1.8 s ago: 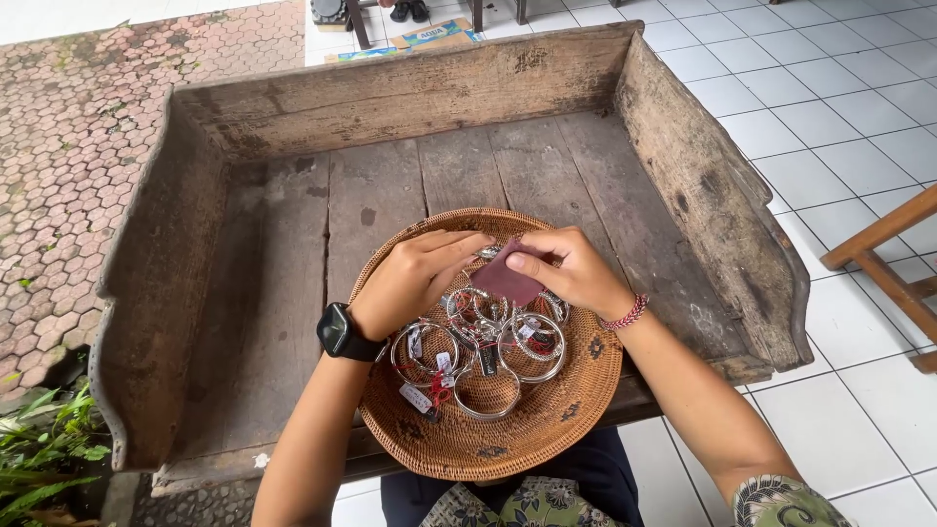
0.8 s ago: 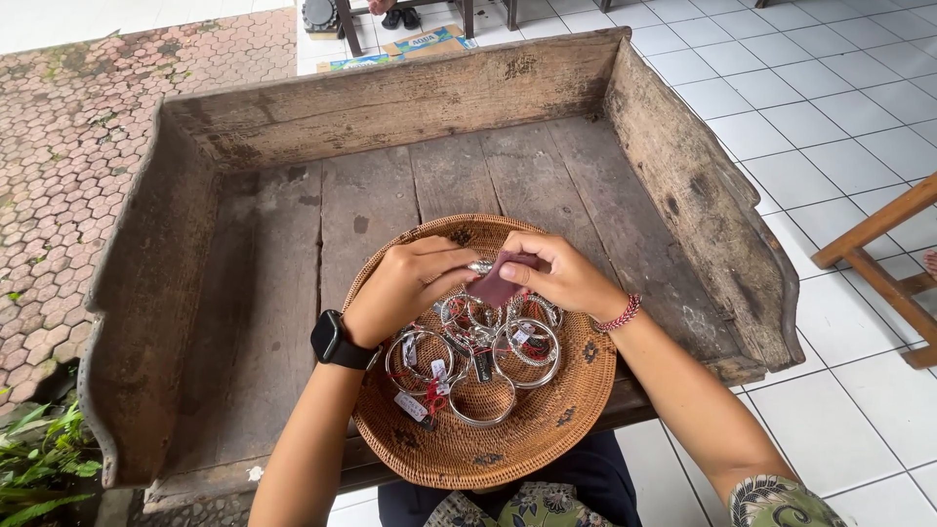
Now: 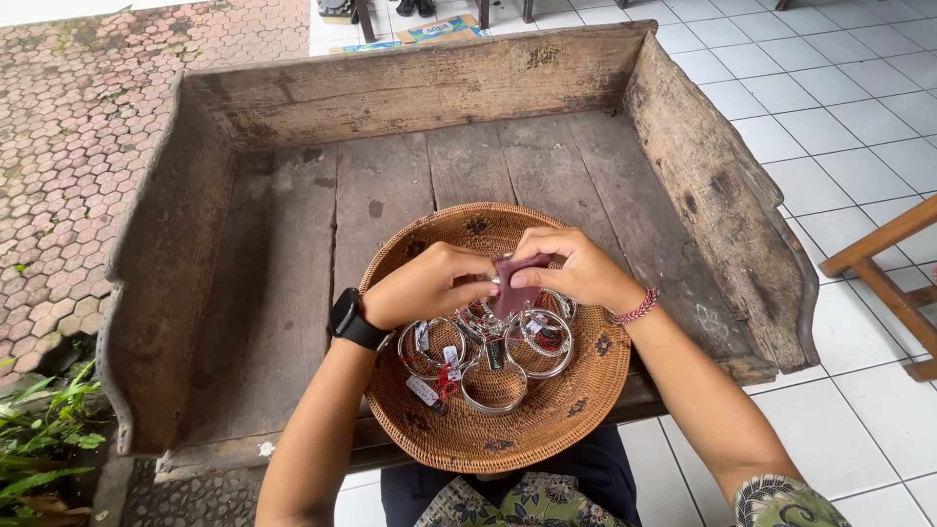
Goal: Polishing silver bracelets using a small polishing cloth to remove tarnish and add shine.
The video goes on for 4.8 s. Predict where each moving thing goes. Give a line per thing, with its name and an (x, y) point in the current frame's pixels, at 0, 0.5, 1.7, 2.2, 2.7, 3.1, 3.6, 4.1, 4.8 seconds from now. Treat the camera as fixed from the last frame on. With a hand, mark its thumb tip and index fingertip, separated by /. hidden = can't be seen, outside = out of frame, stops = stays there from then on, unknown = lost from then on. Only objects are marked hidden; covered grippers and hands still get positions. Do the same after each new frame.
small maroon polishing cloth: (517, 285) (521, 274) (516, 275) (523, 259) (517, 263) (512, 267) (511, 287) (519, 272) (516, 279)
left hand: (496, 289)/(507, 288) (496, 288)/(500, 293) (492, 289)/(488, 303) (494, 286)/(486, 307) (482, 292)/(479, 308) (487, 287)/(478, 300) (500, 285)/(484, 305) (495, 284)/(471, 301) (501, 285)/(464, 303)
right hand: (509, 280)/(510, 275) (515, 256)/(496, 231) (510, 263)/(498, 233) (519, 236)/(502, 221) (518, 242)/(505, 217) (515, 252)/(504, 220) (503, 276)/(489, 236) (515, 259)/(493, 245) (513, 261)/(494, 249)

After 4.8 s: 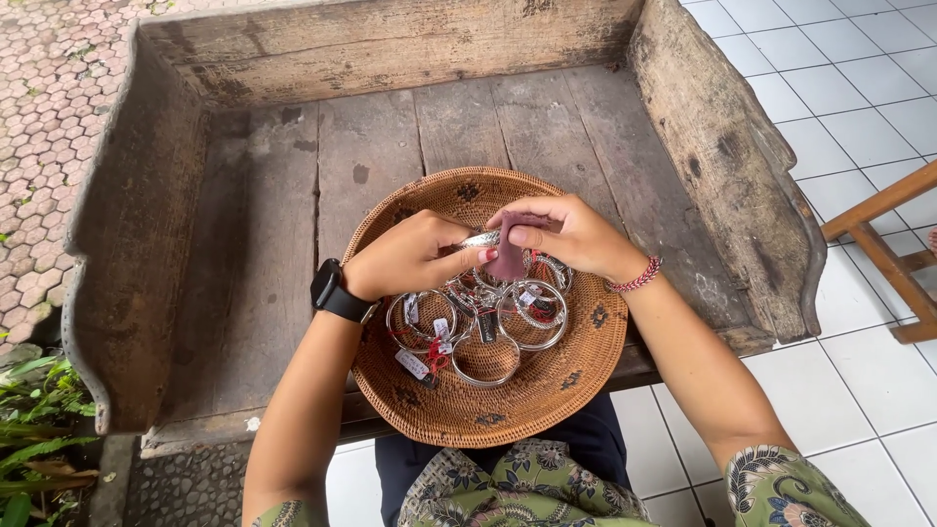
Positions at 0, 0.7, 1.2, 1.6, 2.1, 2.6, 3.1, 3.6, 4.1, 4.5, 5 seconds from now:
wide engraved silver bracelet: (485, 239) (486, 224) (486, 217) (488, 228) (485, 219) (485, 229) (486, 223) (490, 192) (486, 198) (486, 209) (485, 218)
small maroon polishing cloth: (509, 247) (512, 243) (518, 244) (526, 240) (519, 235) (517, 245) (519, 248) (526, 214) (520, 228) (518, 239) (509, 249)
left hand: (494, 253)/(454, 273) (483, 236)/(457, 269) (480, 228)/(474, 243) (480, 238)/(488, 237) (468, 235)/(487, 220) (475, 246)/(473, 247) (469, 232)/(476, 238) (467, 215)/(486, 191) (467, 214)/(490, 177) (465, 215)/(487, 195) (465, 222)/(488, 212)
right hand: (506, 228)/(486, 215) (517, 219)/(498, 227) (518, 221)/(500, 228) (522, 220)/(503, 231) (508, 212)/(508, 238) (507, 224)/(496, 227) (505, 227)/(495, 236) (521, 196)/(513, 208) (514, 204)/(506, 199) (509, 215)/(504, 229) (505, 230)/(496, 240)

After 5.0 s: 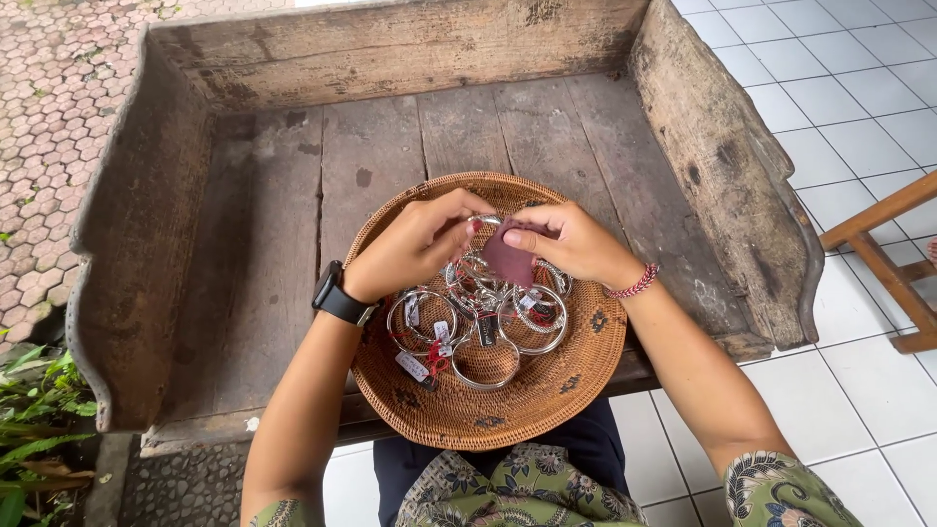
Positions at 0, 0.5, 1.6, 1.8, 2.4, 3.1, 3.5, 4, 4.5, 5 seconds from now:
wide engraved silver bracelet: (488, 222) (506, 176) (485, 204) (482, 220) (481, 227) (480, 229) (479, 249) stops
small maroon polishing cloth: (511, 253) (515, 226) (515, 238) (516, 242) (516, 238) (520, 241) (515, 254) stops
left hand: (468, 225)/(490, 216) (478, 217)/(483, 218) (460, 209)/(477, 210) (471, 223)/(488, 223) (469, 229)/(478, 236) (470, 235)/(480, 242) (474, 257)/(476, 267) (476, 249)/(496, 247) (475, 248)/(493, 248) (478, 252)/(489, 256)
right hand: (507, 234)/(498, 244) (529, 202)/(515, 189) (513, 208)/(503, 199) (512, 212)/(506, 219) (510, 216)/(505, 224) (510, 218)/(504, 225) (501, 239)/(497, 239) stops

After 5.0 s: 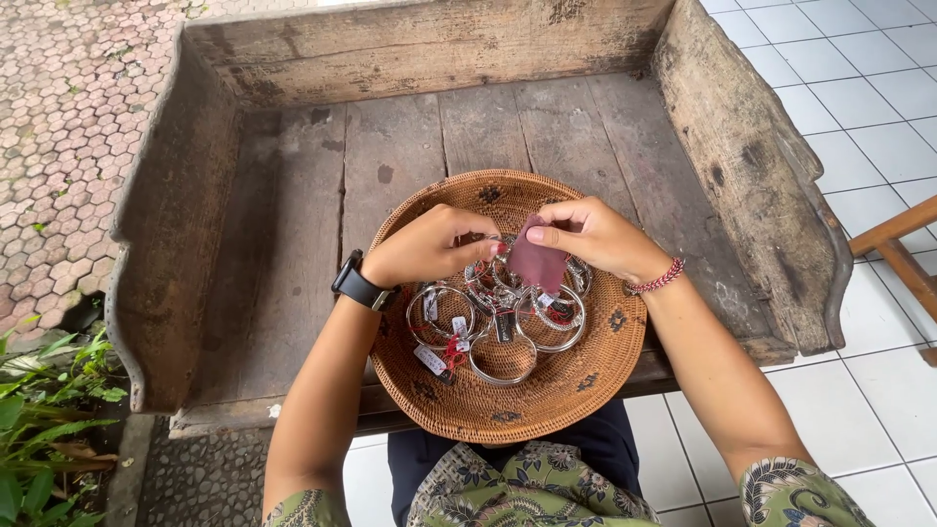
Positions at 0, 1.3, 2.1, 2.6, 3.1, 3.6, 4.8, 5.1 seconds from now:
wide engraved silver bracelet: (505, 242) (506, 241) (505, 236) (496, 206) (511, 208) (505, 195) (515, 181) (518, 181)
small maroon polishing cloth: (537, 255) (528, 258) (537, 254) (537, 230) (535, 236) (536, 232) (539, 221) (544, 228)
left hand: (499, 249)/(510, 253) (501, 242)/(497, 254) (499, 237)/(495, 244) (497, 226)/(479, 233) (484, 220)/(488, 213) (480, 218)/(489, 211) (493, 210)/(495, 204) (500, 216)/(499, 212)
right hand: (526, 235)/(520, 242) (523, 246)/(516, 241) (523, 234)/(521, 239) (528, 215)/(527, 217) (525, 230)/(518, 215) (526, 226)/(519, 212) (531, 215)/(527, 199) (531, 213)/(533, 175)

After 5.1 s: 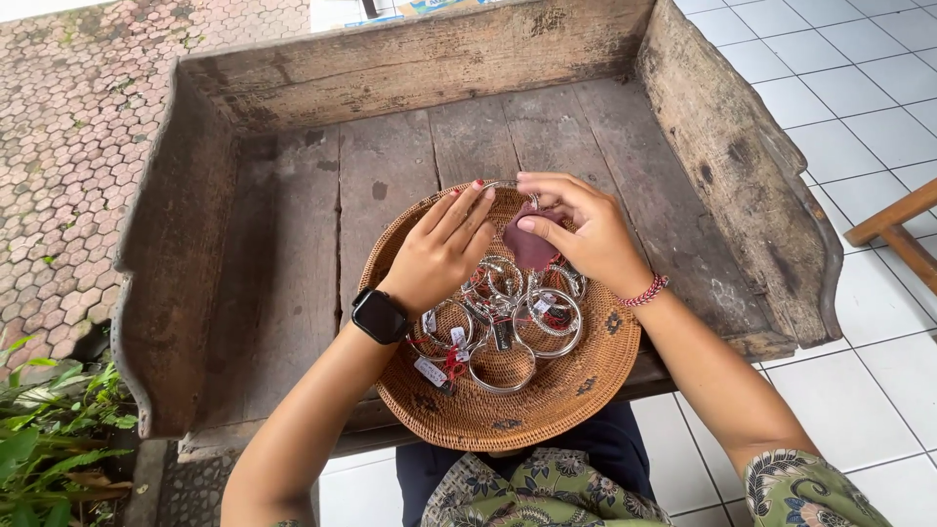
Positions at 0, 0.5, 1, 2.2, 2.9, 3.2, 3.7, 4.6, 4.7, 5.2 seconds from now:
wide engraved silver bracelet: (505, 192) (522, 208) (508, 225) (509, 232) (504, 244) (498, 246) (497, 259) (497, 275) stops
small maroon polishing cloth: (533, 237) (542, 229) (542, 237) (540, 255) (533, 266) (529, 271) (533, 276) (533, 285) stops
left hand: (489, 228)/(488, 223) (503, 251)/(512, 242) (511, 263)/(523, 254) (528, 288)/(521, 271) (485, 250)/(494, 262) (481, 255)/(486, 266) (479, 268)/(481, 279) (488, 284)/(489, 294) stops
right hand: (520, 223)/(519, 186) (535, 204)/(548, 213) (523, 217)/(541, 217) (516, 221)/(529, 241) (511, 258)/(507, 247) (521, 244)/(506, 246) (520, 250)/(507, 264) (511, 261)/(529, 290) (519, 259)/(521, 281) (510, 270)/(535, 292)

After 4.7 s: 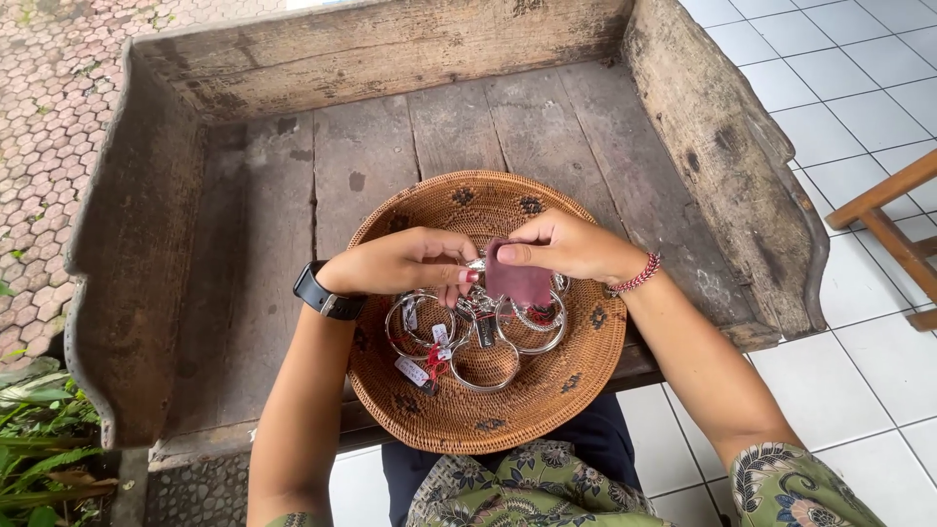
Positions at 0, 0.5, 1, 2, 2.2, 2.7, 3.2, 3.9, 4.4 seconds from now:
right hand: (501, 251)/(504, 273) (492, 263)/(518, 285) (500, 267)/(517, 285) (484, 269)/(501, 284) (497, 251)/(516, 278) (493, 260)/(518, 279) (486, 270)/(504, 282) stops

